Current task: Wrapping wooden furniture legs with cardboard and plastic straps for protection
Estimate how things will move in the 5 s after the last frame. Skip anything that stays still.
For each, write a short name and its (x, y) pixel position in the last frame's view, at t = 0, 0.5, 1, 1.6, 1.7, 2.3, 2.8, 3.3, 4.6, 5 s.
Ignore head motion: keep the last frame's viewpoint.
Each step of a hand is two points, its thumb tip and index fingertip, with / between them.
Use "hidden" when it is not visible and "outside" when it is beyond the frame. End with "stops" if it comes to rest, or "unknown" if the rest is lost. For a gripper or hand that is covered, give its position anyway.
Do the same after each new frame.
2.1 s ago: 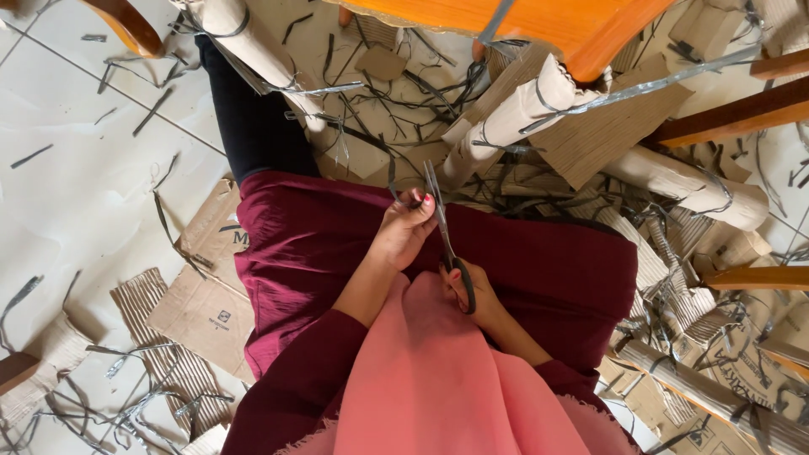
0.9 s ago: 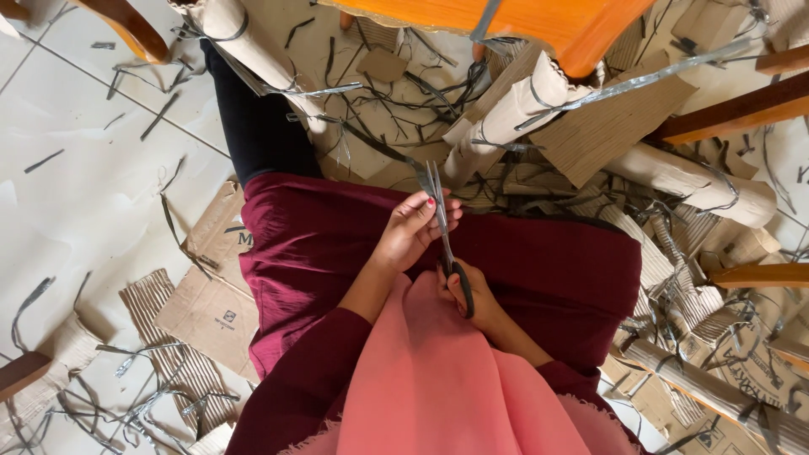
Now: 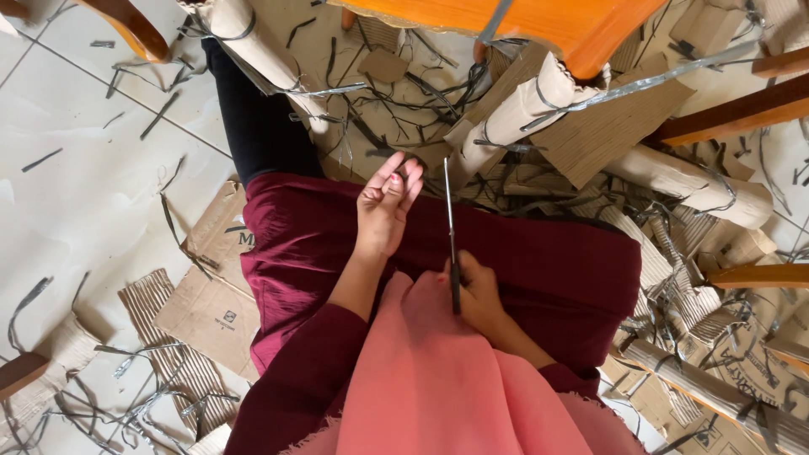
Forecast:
black-handled scissors: (451, 235) (450, 191) (394, 218) (445, 245) (444, 236) (443, 224) (443, 227) (444, 221) (442, 232) (444, 232)
curved gray plastic strap: hidden hidden (371, 270) (338, 218) (337, 216) (341, 214) (340, 210) (338, 207) (335, 186) (332, 194)
left hand: (395, 174)/(401, 158) (367, 173)/(372, 156) (423, 225)/(434, 218) (410, 182)/(414, 177) (413, 184)/(415, 178) (388, 176)/(401, 169) (431, 187)/(422, 181) (422, 192)/(416, 185) (420, 186)/(425, 189) (416, 186)/(420, 186)
right hand: (438, 274)/(446, 273) (463, 207)/(471, 208) (420, 231)/(430, 212) (446, 265)/(437, 291) (443, 255)/(435, 277) (442, 238)/(434, 261) (440, 240)/(433, 261) (446, 240)/(436, 263) (443, 251)/(446, 280) (439, 252)/(445, 276)

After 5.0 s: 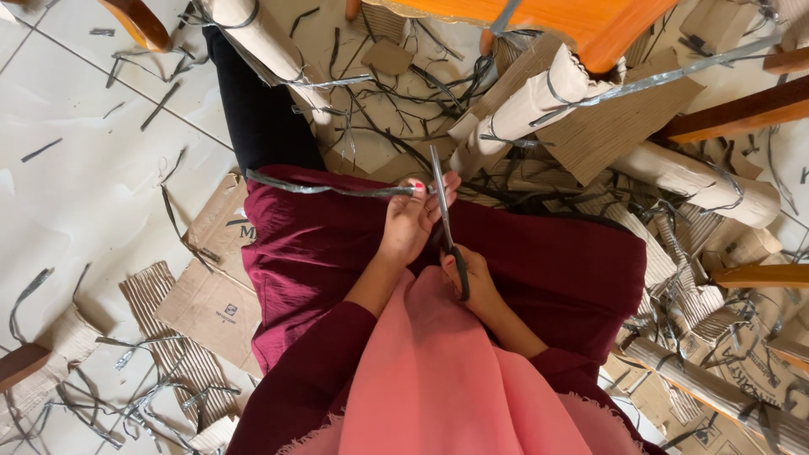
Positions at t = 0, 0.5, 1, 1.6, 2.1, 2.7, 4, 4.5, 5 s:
black-handled scissors: (447, 230) (448, 207) (388, 230) (453, 224) (492, 238) (510, 204) hidden hidden hidden
curved gray plastic strap: (335, 191) (292, 159) stops
shiny gray plastic strap: hidden hidden (380, 243) (341, 192) (360, 162) (455, 183) (483, 192) (475, 193) (476, 191)
left hand: (420, 183)/(424, 183) (416, 209)/(419, 194) (419, 227)/(420, 207) (373, 173)/(376, 159) (385, 169)/(396, 166) (467, 198)/(477, 198) (480, 201)/(479, 180) (471, 191)/(471, 181) (469, 182)/(465, 177)
right hand: (443, 250)/(448, 275) (467, 217)/(472, 217) (414, 240)/(417, 225) (442, 262)/(451, 262) (499, 271)/(512, 263) (510, 198)/(522, 199) (490, 204)/(487, 223) (487, 201)/(478, 201) (483, 188)/(478, 177)

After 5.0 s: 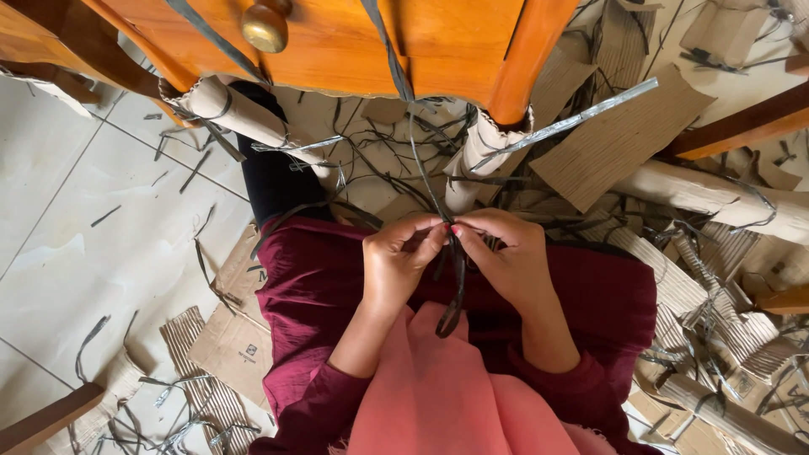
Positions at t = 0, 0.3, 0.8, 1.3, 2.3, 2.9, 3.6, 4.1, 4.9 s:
shiny gray plastic strap: (451, 231) (452, 230) (459, 233) (455, 229) (451, 233) (458, 231) (455, 230) (461, 232) (471, 230)
left hand: (444, 223)/(440, 219) (442, 229)/(441, 222) (455, 241)/(451, 230) (453, 239)/(448, 223) (443, 223)/(441, 214) (450, 227)/(449, 221) (460, 229)/(465, 230) (459, 233)/(461, 229) (463, 236)/(465, 232)
right hand: (457, 228)/(452, 218) (464, 228)/(460, 224) (456, 234)/(462, 227) (462, 233)/(470, 225) (457, 234)/(457, 227) (467, 229)/(472, 219) (463, 232)/(460, 231) (466, 228)/(470, 226) (471, 228)/(479, 227)

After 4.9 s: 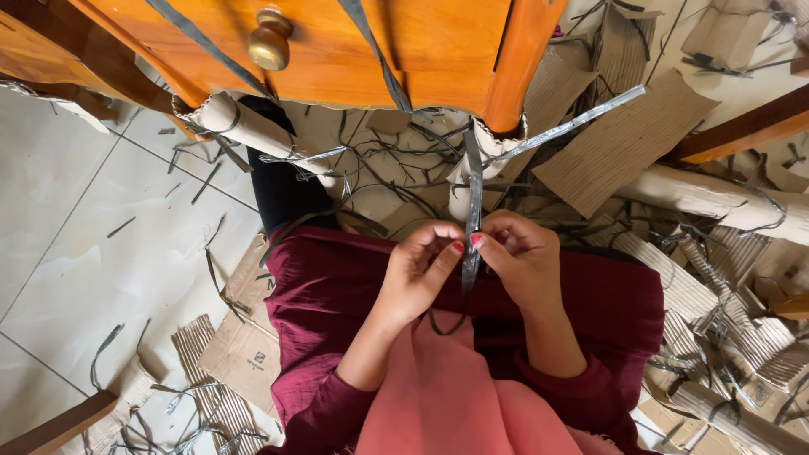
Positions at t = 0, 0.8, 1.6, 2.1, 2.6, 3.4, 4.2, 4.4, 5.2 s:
shiny gray plastic strap: (473, 238) (475, 237) (477, 231) (491, 218) (486, 224) (486, 227) (490, 242) stops
left hand: (464, 243)/(467, 239) (473, 223)/(467, 218) (464, 228)/(476, 219) (489, 227)/(480, 215) (476, 226)/(481, 225) (468, 218)/(473, 222) (457, 232)/(476, 245) (462, 234)/(478, 244) (471, 240)/(472, 238)
right hand: (473, 235)/(482, 235) (477, 236)/(483, 227) (479, 240)/(486, 238) (471, 240)/(483, 245) (490, 232)/(500, 201) (498, 211)/(511, 210) (499, 230)/(510, 237) (501, 227)/(509, 234) (501, 229)/(508, 228)

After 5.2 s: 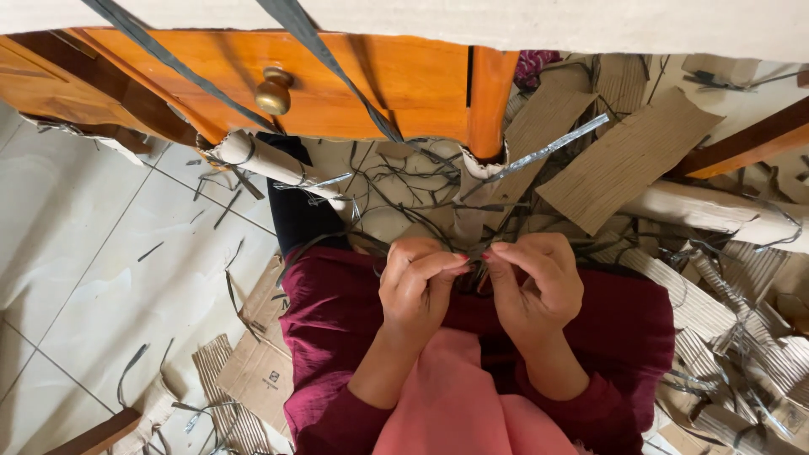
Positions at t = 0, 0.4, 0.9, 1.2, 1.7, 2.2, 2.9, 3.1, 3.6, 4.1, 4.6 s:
shiny gray plastic strap: (477, 257) (477, 259) (478, 256) (466, 260) (466, 262) (463, 270) (463, 247) (462, 249) (449, 258) (441, 260) (444, 265)
left hand: (461, 256)/(462, 255) (460, 257)/(464, 258) (466, 261)/(465, 255) (466, 263)/(463, 227) (459, 258)/(456, 251) (452, 249)/(453, 247) (471, 278)/(445, 229) (480, 278)/(454, 224) (466, 260)/(441, 216) (448, 256)/(425, 221) (446, 237)/(440, 233)
right hand: (492, 245)/(497, 245) (489, 248)/(496, 247) (487, 246)/(492, 246) (476, 255)/(480, 252) (470, 264)/(478, 262) (474, 266)/(485, 243) (469, 260)/(491, 226) (470, 257)/(492, 224) (459, 289)/(470, 230) (445, 267)/(455, 263) (432, 281)/(448, 267)

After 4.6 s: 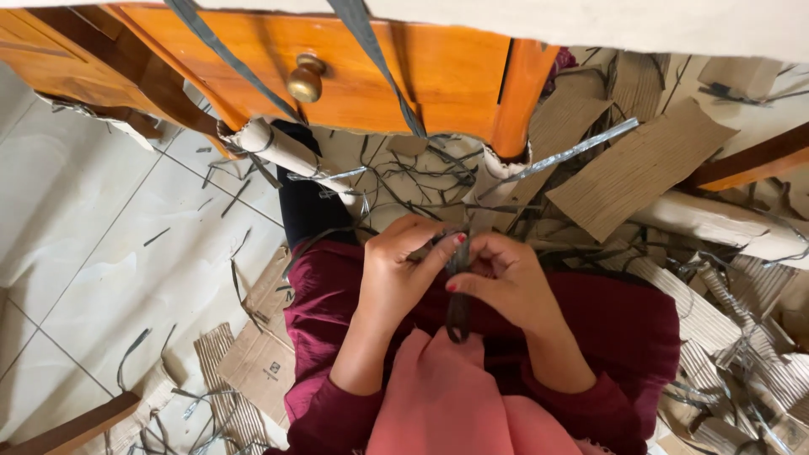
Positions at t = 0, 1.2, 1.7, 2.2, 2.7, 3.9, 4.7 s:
shiny gray plastic strap: (458, 265) (428, 260) (426, 238) (413, 241) (414, 241) (415, 223) (421, 191)
left hand: (462, 238)/(456, 233) (424, 217)/(416, 211) (449, 241)/(443, 230) (428, 222)/(419, 214) (419, 221)/(413, 216) (435, 241)/(429, 233) (366, 221)/(387, 222)
right hand: (443, 282)/(460, 268) (437, 318)/(446, 307) (446, 290)/(450, 281) (437, 306)/(439, 294) (439, 286)/(447, 274) (452, 262)/(449, 261) (486, 219)/(476, 227)

